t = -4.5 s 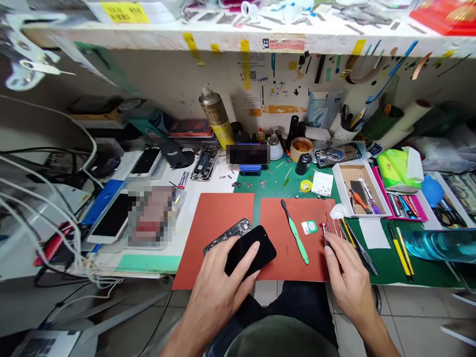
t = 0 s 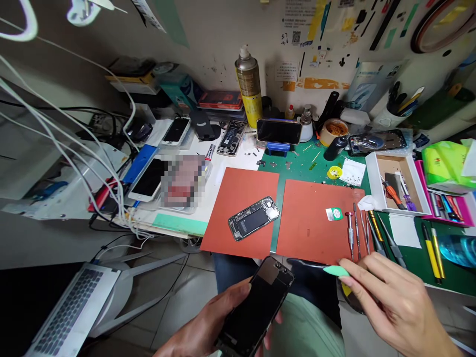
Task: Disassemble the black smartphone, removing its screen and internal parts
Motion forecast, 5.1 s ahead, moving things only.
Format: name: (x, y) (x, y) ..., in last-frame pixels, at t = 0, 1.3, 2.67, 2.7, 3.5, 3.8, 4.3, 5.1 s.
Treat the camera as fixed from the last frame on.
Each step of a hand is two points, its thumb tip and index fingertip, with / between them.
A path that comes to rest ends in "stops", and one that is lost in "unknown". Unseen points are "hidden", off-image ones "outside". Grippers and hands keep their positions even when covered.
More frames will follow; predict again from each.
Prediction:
black smartphone screen assembly: (256, 309) (257, 302) (271, 275) (271, 275) (263, 283) (262, 284) (261, 290) (266, 293)
metal tweezers: (364, 234) (364, 234) (364, 234) (364, 234) (368, 231) (366, 253) (354, 225) (337, 269)
green and black toothbrush: (329, 269) (328, 257) (389, 214) (388, 214) (377, 225) stops
left hand: (252, 277)/(277, 312) (252, 274)/(277, 302) unknown
right hand: (353, 277)/(338, 265) (348, 272)/(334, 263) (372, 237)/(370, 237) (371, 237)/(370, 238) (364, 241)/(366, 234) (370, 256)/(357, 244) (326, 233)/(321, 232) (315, 261)/(320, 255)

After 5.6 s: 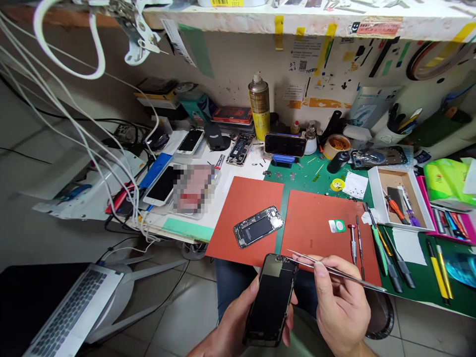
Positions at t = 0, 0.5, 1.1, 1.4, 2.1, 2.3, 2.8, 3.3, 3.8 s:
metal tweezers: (336, 272) (337, 272) (333, 262) (336, 269) (335, 268) (335, 269) (335, 266) (337, 268) (337, 271)

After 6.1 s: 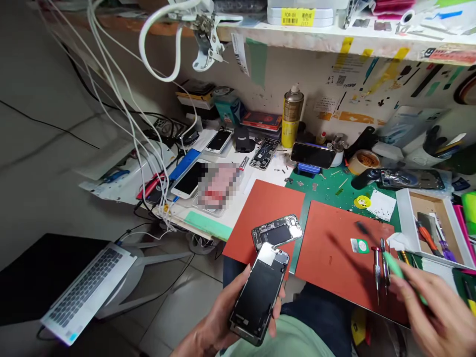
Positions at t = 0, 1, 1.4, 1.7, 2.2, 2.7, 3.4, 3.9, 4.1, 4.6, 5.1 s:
black smartphone screen assembly: (260, 292) (259, 306) stops
green and black toothbrush: (390, 262) (318, 273) (321, 274) (324, 277) (324, 272) (327, 273) (323, 271) (321, 276) (331, 274) (320, 267) (329, 268)
left hand: (253, 263)/(284, 284) (252, 277)/(282, 317) (251, 283)/(281, 312) (251, 282)/(280, 316) (250, 282)/(281, 313) (249, 282)/(280, 308) (250, 281)/(281, 311) (250, 282)/(281, 307) (251, 281)/(281, 312) stops
right hand: (392, 286)/(391, 264) (343, 287)/(328, 271) (345, 290)/(328, 276) (348, 291)/(331, 278) (350, 287)/(333, 274) (349, 287)/(334, 275) (351, 287)/(333, 274) (351, 289)/(334, 277) (355, 287)/(337, 275) (348, 285)/(331, 271) (347, 284)/(334, 272)

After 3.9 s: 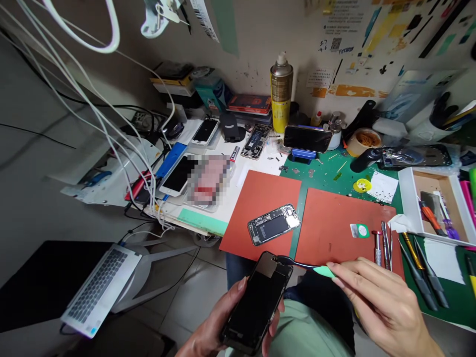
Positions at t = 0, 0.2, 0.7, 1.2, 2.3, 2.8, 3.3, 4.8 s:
black smartphone screen assembly: (257, 302) (257, 302) (258, 303) (258, 302) (275, 316) (275, 296) (301, 308) (305, 278)
green and black toothbrush: (318, 270) (329, 267) (317, 261) (327, 260) (305, 282) (361, 297) (420, 314) outside
left hand: (245, 279)/(279, 301) (246, 278)/(279, 306) (246, 279)/(280, 305) (247, 277)/(279, 308) (273, 287)/(304, 328) (263, 271)/(299, 300) (287, 275)/(327, 308) (292, 256)/(321, 260)
right hand: (351, 280)/(332, 270) (355, 278)/(336, 268) (348, 275)/(329, 264) (347, 275)/(332, 264) (324, 280)/(304, 257) unknown

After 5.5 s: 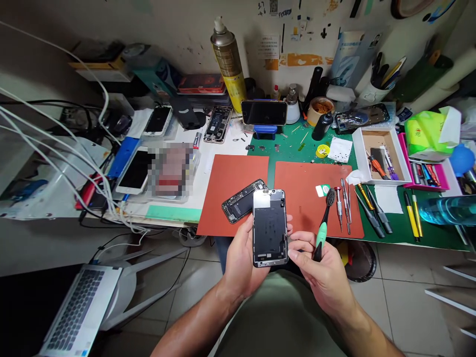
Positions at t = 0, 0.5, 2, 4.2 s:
black smartphone screen assembly: (270, 228) (270, 228) (197, 255) hidden
green and black toothbrush: (323, 229) (323, 233) (333, 189) hidden
left hand: (255, 212)/(282, 214) (257, 214)/(282, 215) (179, 249)/(201, 234) unknown
right hand: (291, 247)/(291, 238) (290, 238)/(292, 233) (337, 202)/(337, 197) (28, 256)/(39, 240)

